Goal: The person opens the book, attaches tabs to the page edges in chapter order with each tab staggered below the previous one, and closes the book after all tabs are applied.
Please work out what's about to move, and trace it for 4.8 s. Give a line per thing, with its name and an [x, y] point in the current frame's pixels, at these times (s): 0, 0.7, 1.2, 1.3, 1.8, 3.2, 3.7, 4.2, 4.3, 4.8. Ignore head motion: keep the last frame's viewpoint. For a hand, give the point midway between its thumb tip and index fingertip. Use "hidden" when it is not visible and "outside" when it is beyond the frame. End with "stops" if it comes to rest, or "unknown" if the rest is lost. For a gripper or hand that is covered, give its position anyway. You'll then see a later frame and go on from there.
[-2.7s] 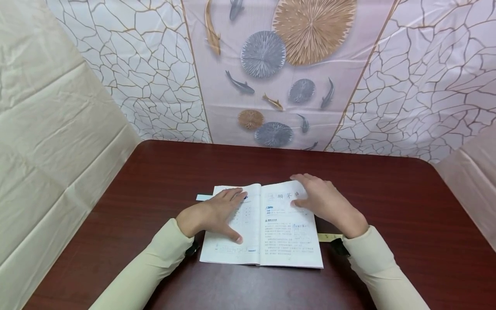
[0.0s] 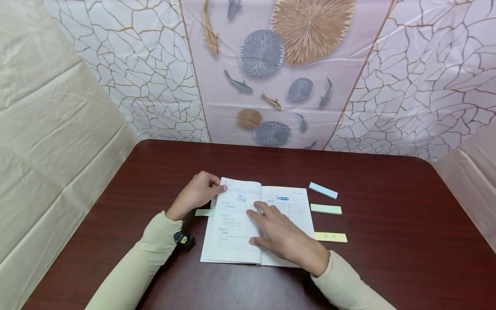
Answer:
left hand: [229, 191] [248, 204] [254, 217] [254, 217] [254, 217] [254, 217] [244, 189] [235, 186] [234, 187] [238, 181]
right hand: [254, 225] [254, 225] [256, 226] [257, 225] [288, 199] [292, 192] [262, 219] [256, 228] stops

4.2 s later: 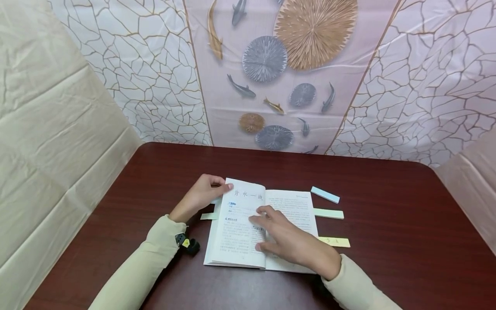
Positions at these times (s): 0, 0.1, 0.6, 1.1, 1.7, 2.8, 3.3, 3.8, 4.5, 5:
yellow sticky tab pad: [334, 241] [334, 241] [334, 241] [334, 241] [334, 241] [334, 241] [335, 241] [289, 241] [278, 241] [277, 241]
left hand: [237, 189] [236, 190] [240, 184] [260, 218] [259, 220] [278, 244] [268, 241] [268, 233] [273, 238] [273, 239]
right hand: [258, 231] [257, 232] [256, 234] [258, 234] [278, 225] [326, 241] [339, 241] [296, 238] [290, 240] [293, 241]

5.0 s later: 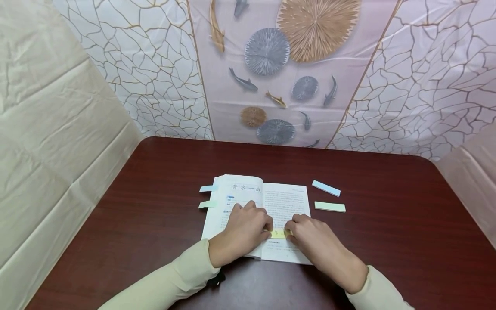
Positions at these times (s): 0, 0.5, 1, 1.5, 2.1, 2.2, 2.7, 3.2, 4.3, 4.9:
yellow sticky tab pad: [280, 233] [279, 233] [271, 233] [269, 232] [273, 234] [273, 234] [273, 234] [278, 233] [281, 230] [282, 230]
yellow sticky tab with writing: hidden hidden hidden hidden [274, 233] [274, 233] [279, 233] [303, 232] [314, 231] [315, 233]
right hand: [295, 234] [292, 235] [281, 235] [280, 233] [284, 233] [284, 234] [285, 234] [310, 230] [317, 231] [316, 230]

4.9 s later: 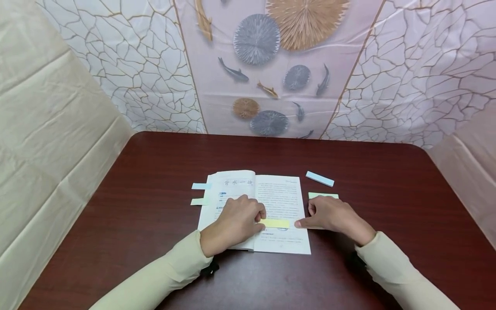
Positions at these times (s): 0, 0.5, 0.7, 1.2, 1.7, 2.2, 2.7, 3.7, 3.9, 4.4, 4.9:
book with yellow cover: [255, 213] [255, 213] [255, 213] [255, 213] [255, 213] [255, 213] [255, 213] [271, 210] [275, 205] [278, 212] [271, 212]
yellow sticky tab pad: [275, 223] [275, 224] [274, 224] [268, 223] [317, 204] [328, 213] [332, 216] stops
yellow sticky tab with writing: [308, 226] [319, 229] stops
left hand: [267, 223] [268, 224] [269, 225] [271, 223] [272, 223] [272, 223] [271, 225] [275, 213] [284, 212] [282, 221] [276, 223]
right hand: [310, 222] [303, 213] [289, 218] [282, 223] [326, 208] [332, 212] [287, 234] unknown

